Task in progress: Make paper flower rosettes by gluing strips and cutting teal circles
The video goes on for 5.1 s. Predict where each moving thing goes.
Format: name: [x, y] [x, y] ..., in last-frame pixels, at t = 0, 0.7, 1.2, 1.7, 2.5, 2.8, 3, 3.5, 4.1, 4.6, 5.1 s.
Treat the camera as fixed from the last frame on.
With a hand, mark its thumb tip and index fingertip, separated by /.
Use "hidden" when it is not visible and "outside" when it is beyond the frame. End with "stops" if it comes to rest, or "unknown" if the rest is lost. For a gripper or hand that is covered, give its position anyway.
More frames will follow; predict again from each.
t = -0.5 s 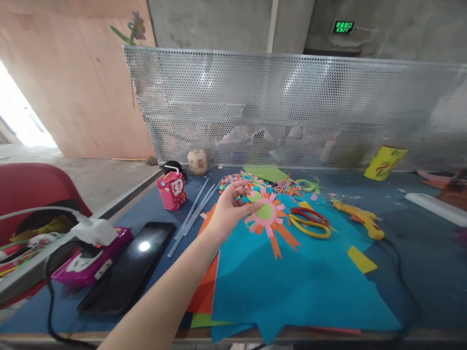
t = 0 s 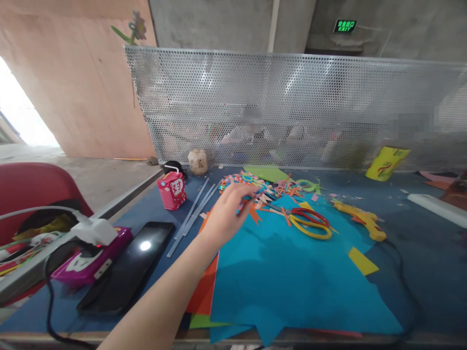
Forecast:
left hand: [253, 204]/[261, 193] [255, 209]/[268, 200] [250, 198]/[248, 190] [251, 197]/[249, 184] stops

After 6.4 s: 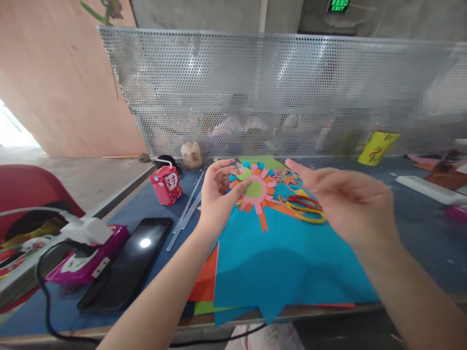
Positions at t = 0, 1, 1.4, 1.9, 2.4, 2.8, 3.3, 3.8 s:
pink and orange paper rosette with green center: [254, 190] [242, 182] stops
left hand: [249, 182]/[232, 164] [239, 175]/[220, 166] [236, 174]/[217, 166] [237, 174]/[217, 166] stops
right hand: [316, 188]/[314, 198] [286, 212]/[278, 191] [280, 229]/[270, 232] [299, 240]/[295, 242] [297, 246]/[279, 233] [289, 265]/[272, 251] [293, 261]/[278, 250] [290, 256]/[274, 240]

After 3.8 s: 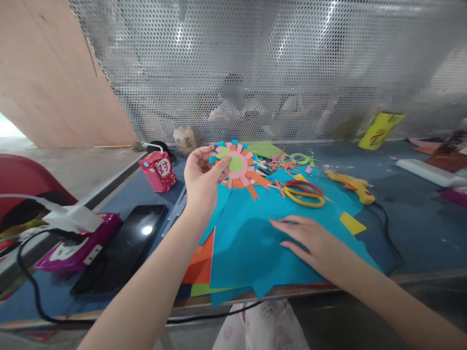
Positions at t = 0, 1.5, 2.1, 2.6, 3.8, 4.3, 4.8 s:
pink and orange paper rosette with green center: [236, 165] [235, 166] [234, 164] [231, 162] hidden [259, 194] [256, 193]
large teal paper sheet: [268, 238] [268, 238] [268, 238] [275, 250] [270, 244] stops
left hand: [232, 159]/[213, 150] [231, 159]/[212, 151] [230, 158]/[212, 150] [227, 156]/[209, 149] [268, 209]/[281, 201] [254, 202]/[260, 182] [254, 204]/[256, 181]
right hand: [286, 240]/[271, 225] [377, 283]/[341, 265] [274, 225]/[265, 215] [309, 244]/[287, 236] [289, 316]/[260, 318] [271, 348]/outside [277, 253]/[263, 225]

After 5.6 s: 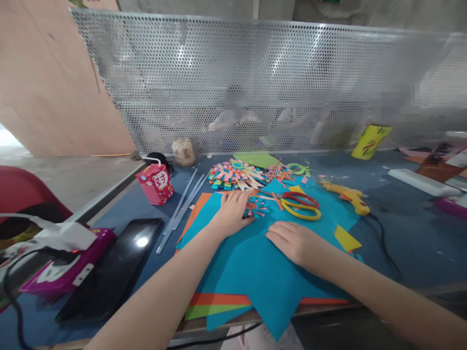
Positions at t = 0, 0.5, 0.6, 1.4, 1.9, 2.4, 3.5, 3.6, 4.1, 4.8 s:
right hand: [275, 240]/[267, 238] [279, 239]/[264, 233] [277, 237]/[263, 233] [268, 229]/[264, 227] [267, 229]/[267, 225] [269, 228]/[267, 224] [269, 230]/[269, 238] [268, 228]/[268, 237] [273, 231]/[263, 231] [267, 228]/[262, 232]

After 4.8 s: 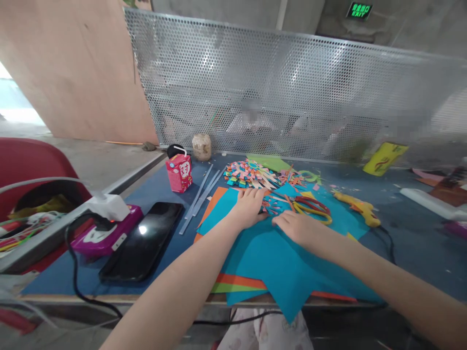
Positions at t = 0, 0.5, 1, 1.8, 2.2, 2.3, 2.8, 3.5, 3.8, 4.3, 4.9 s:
yellow hot glue gun: [360, 207] [360, 207] [360, 207] [360, 207] [360, 207] [360, 207] [352, 198] [331, 168] [319, 175] stops
small teal paper strip: hidden hidden hidden hidden hidden hidden [287, 178] [274, 187] [276, 189] stops
left hand: [267, 215]/[266, 191] [269, 215]/[267, 192] [268, 215]/[266, 191] [274, 193]/[272, 174] [283, 190]/[284, 173] [281, 189]/[283, 174] [287, 179]/[284, 180] [280, 192]/[271, 191] [282, 195]/[275, 195] stops
right hand: [282, 224]/[276, 228] [290, 225]/[280, 225] [290, 230]/[276, 225] [285, 225]/[278, 227] [294, 225]/[285, 226] [305, 209]/[295, 208] [341, 197]/[364, 204] [324, 181]/[342, 170] [315, 185]/[331, 176] stops

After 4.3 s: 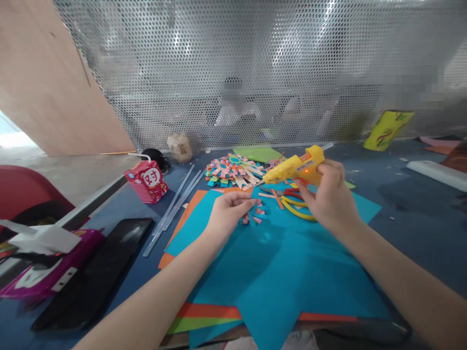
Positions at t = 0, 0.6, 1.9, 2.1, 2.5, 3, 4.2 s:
pink and orange paper rosette with green center: [252, 211] [252, 211] [252, 211] [252, 211] [252, 211] [252, 211] [252, 201]
yellow hot glue gun: [298, 167] [299, 168] [299, 169] [299, 168] [297, 168] [343, 182] [352, 192]
small teal paper strip: [255, 193] [254, 192] [255, 192] [254, 192] [256, 190] [251, 184] [216, 172]
left hand: [261, 200]/[255, 199] [260, 198]/[253, 198] [261, 199]/[254, 197] [261, 198]/[253, 194] [261, 197]/[255, 194] [250, 189]/[246, 186] [216, 176]/[215, 172]
right hand: [298, 182]/[310, 167] [300, 181]/[311, 167] [303, 182]/[310, 171] [304, 182]/[310, 171] [304, 181]/[309, 171] [334, 180]/[351, 175] [271, 192]/[265, 189]

